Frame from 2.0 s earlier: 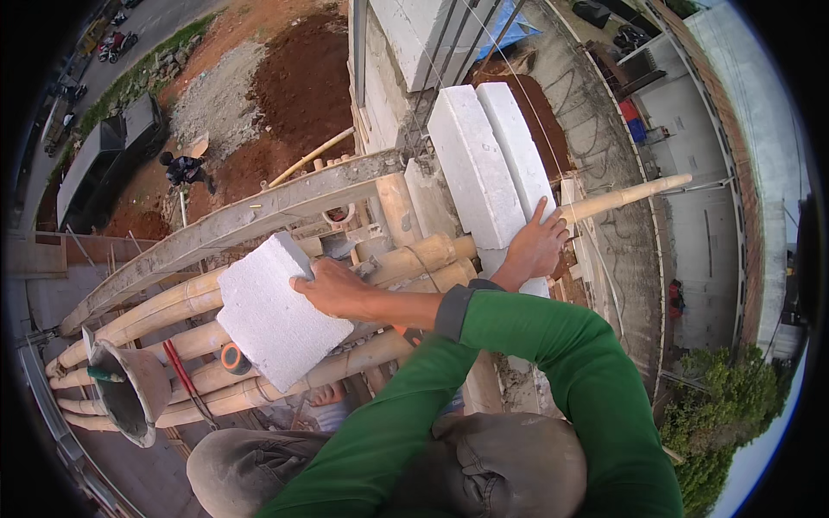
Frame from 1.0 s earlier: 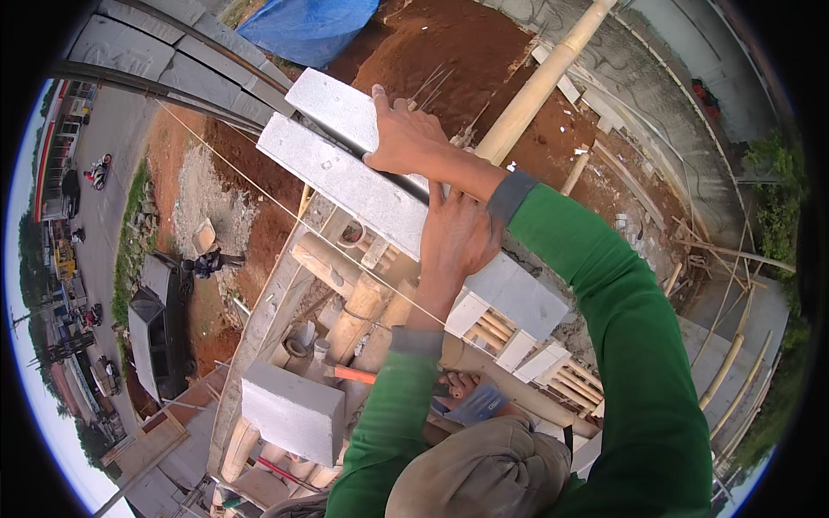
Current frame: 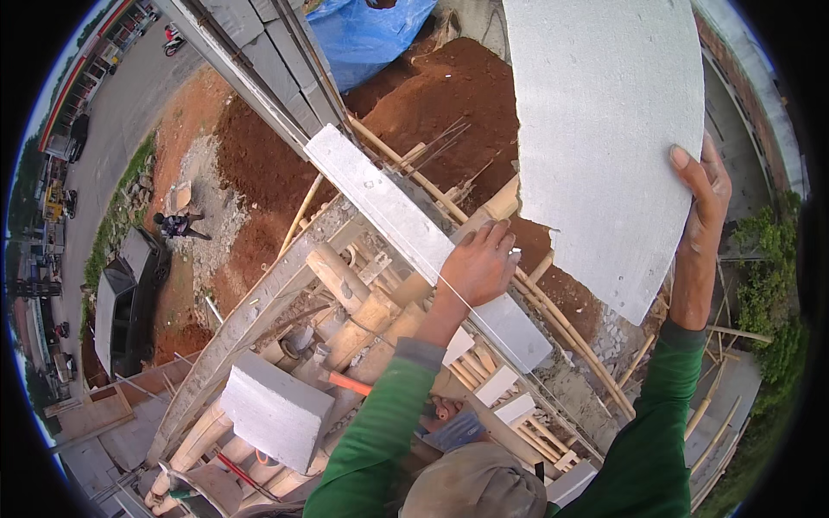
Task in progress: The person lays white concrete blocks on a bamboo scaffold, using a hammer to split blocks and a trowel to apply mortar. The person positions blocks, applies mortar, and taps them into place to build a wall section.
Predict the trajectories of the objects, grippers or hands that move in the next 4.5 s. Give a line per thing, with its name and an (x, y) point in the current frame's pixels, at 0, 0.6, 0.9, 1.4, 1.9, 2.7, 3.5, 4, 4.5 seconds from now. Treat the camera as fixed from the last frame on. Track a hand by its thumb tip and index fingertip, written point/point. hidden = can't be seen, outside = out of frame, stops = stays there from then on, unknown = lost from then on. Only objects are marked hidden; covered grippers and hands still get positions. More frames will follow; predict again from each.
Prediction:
long notched white block: (606, 149) (677, 207) (635, 285) (517, 104) (226, 175) (234, 449) (219, 451) stops
lump of grey mortar: hidden hidden (429, 424) (261, 440) hidden hidden hidden (158, 440) (626, 259)
left hand: (515, 257)/(507, 237) (367, 280)/(379, 252) (478, 471)/(416, 349) (228, 448)/(226, 411) outside outside outside/(231, 511) (138, 479)/(150, 427) (315, 253)/(317, 251)
right hand: (673, 154)/(671, 125) (752, 265)/(717, 219) (731, 275)/(661, 207) (725, 168)/(634, 97) (238, 72)/(234, 105) (226, 453)/(225, 414) (205, 464)/(191, 429) (145, 402)/(142, 419) (636, 250)/(606, 226)

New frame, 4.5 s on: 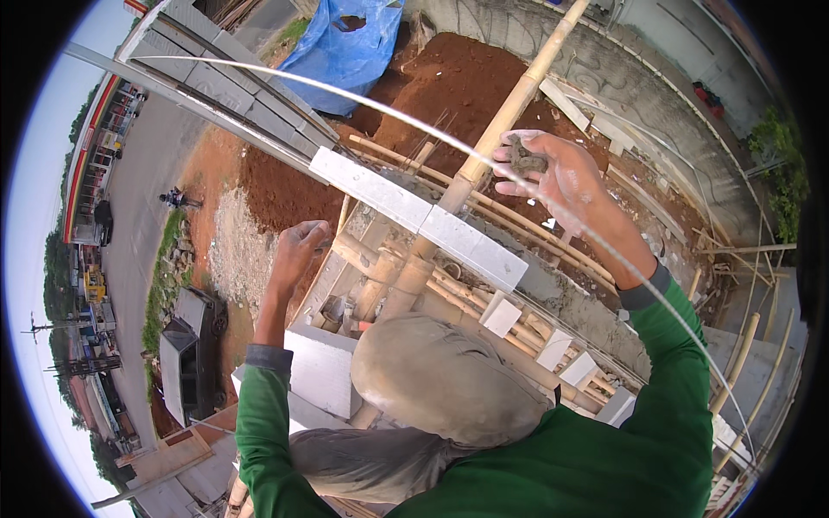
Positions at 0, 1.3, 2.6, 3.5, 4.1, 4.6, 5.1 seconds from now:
lump of grey mortar: (525, 158) hidden hidden hidden hidden (519, 178) (551, 198)
left hand: (325, 227)/(330, 230) (437, 215)/(423, 225) (439, 205)/(428, 214) (450, 223)/(425, 219) (460, 226)/(422, 223) (413, 228)/(399, 229) (455, 233)/(436, 216)
right hand: (523, 147)/(501, 141) (399, 188)/(402, 173) (364, 160)/(381, 171) (466, 197)/(483, 215) (481, 213)/(482, 219) (518, 180)/(497, 169) (536, 203)/(530, 192)

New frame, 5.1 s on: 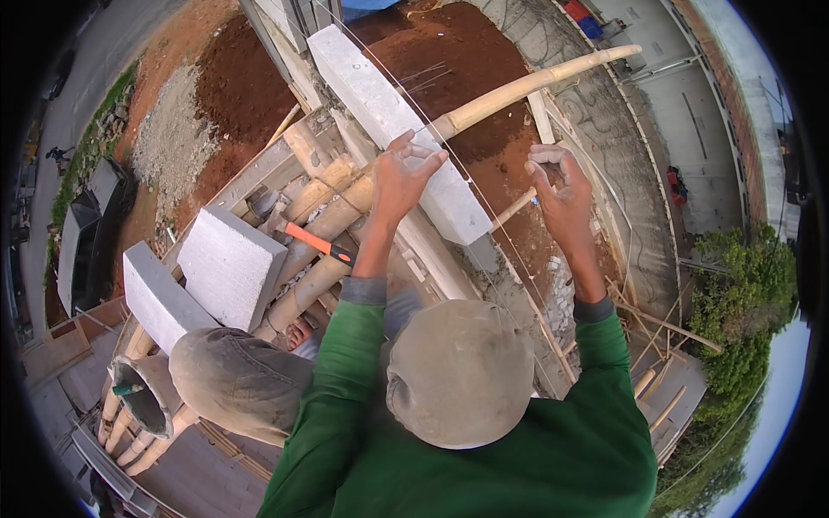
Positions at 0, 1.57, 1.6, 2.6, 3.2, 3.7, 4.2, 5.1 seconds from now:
mortar bucket: (145, 395) (145, 395) (145, 395) (162, 366) (120, 361) (151, 217) (187, 182) (161, 250)
green-handled trowel: (132, 388) (132, 388) (132, 388) (132, 388) (132, 388) (204, 157) (270, 117) (416, 129)
left hand: (435, 163)/(419, 139) (469, 190)/(454, 207) (467, 185)/(450, 197) (166, 405)/(163, 401) (122, 426)/(103, 417) (94, 304)/(72, 264) (119, 260)/(97, 223) (125, 296)/(120, 273)
right hand: (535, 170)/(534, 157) (552, 132)/(547, 100) (555, 123)/(550, 93) (199, 241)/(179, 233) (80, 321)/(54, 323) (135, 201)/(136, 193) (224, 177)/(263, 159) (449, 141)/(457, 135)

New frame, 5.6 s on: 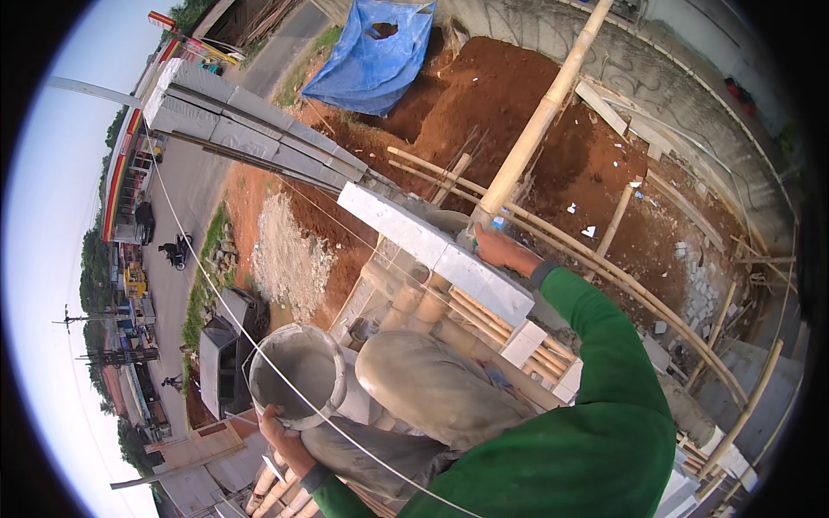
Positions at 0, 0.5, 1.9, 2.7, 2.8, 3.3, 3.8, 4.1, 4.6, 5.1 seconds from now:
mortar bucket: (298, 376) (296, 375) (303, 359) (319, 344) (321, 344) (313, 351) (299, 379) (301, 375) (299, 364) (302, 358)
green-handled trowel: (464, 231) (520, 255) (519, 258) (370, 301) (380, 321) (363, 247) (420, 183) (431, 202) (527, 249) (553, 264)
left hand: (270, 406)/(271, 406) (274, 409)/(271, 402) (278, 392)/(261, 370) (299, 364)/(280, 348) (301, 361)/(283, 346) (289, 383)/(275, 363) (275, 412)/(264, 392) (276, 407)/(266, 389) (272, 396)/(272, 389) (273, 391)/(263, 374)
right hand: (478, 252)/(478, 228) (531, 282)/(540, 268) (528, 282)/(537, 271) (369, 342)/(376, 325) (373, 354)/(384, 339) (376, 283)/(393, 296) (428, 206)/(436, 202) (440, 220)/(447, 215) (539, 286)/(545, 276) (564, 298)/(571, 289)

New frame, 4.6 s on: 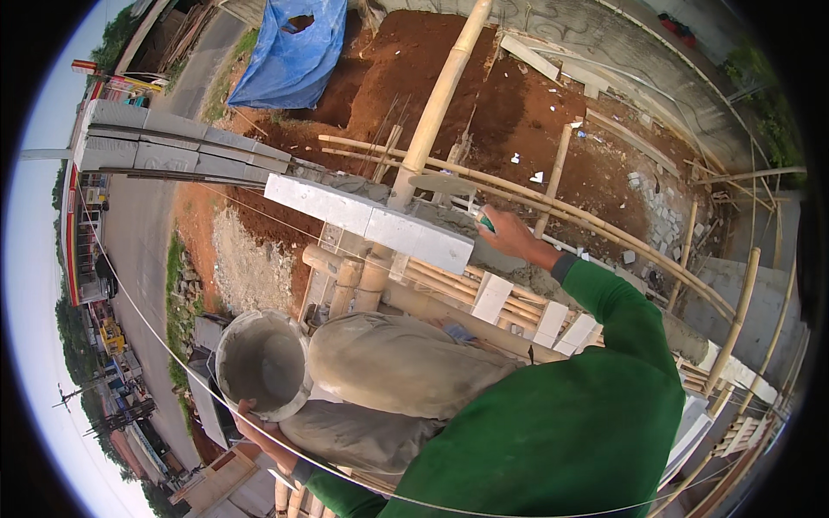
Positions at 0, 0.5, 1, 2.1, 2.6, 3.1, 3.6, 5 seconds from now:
long notched white block: (287, 429) (287, 429) (287, 429) (287, 429) (305, 419) (242, 436) (191, 363) hidden
mortar bucket: (263, 364) (263, 357) (260, 352) (305, 478) stops
green-handled trowel: (464, 199) (493, 208) (273, 306) (288, 472) stops
left hand: (247, 402)/(245, 396) (246, 397)/(233, 383) (257, 378)/(235, 366) (331, 479)/(338, 482) (353, 433)/(367, 416) (312, 440)/(306, 441) (264, 441)/(224, 460) (201, 380)/(202, 369)
right hand: (479, 231)/(484, 220) (508, 237)/(514, 227) (280, 315)/(258, 299) (271, 366)/(273, 350) (285, 400)/(292, 373) (226, 402)/(225, 387) (204, 284)/(178, 286) unknown

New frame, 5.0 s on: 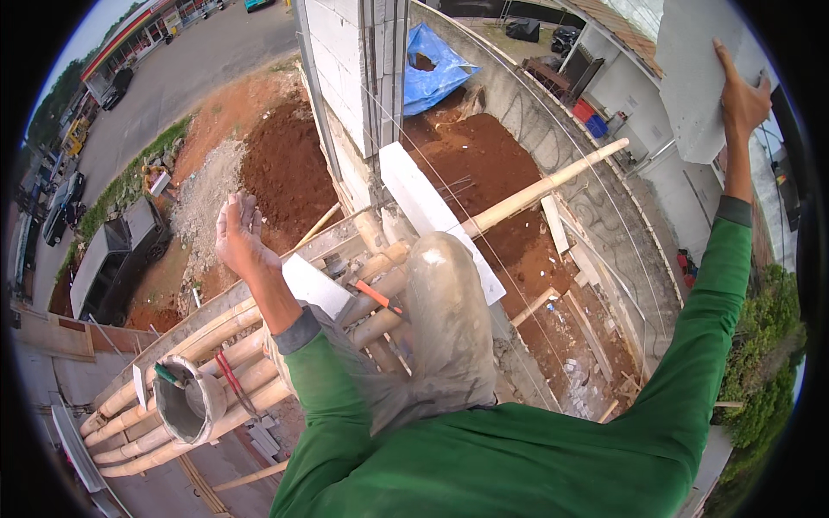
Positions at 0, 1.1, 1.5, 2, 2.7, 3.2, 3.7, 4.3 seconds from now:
long notched white block: (706, 71) (451, 183) (440, 184) (434, 183) (439, 185) (445, 183) (444, 182) (435, 168)
left hand: (231, 203)/(232, 198) (233, 330)/(234, 341) (370, 238)/(358, 242) (433, 226)/(413, 228) (442, 230)/(421, 228) (449, 203)/(411, 212) (455, 202)/(409, 208) (452, 199)/(408, 204)

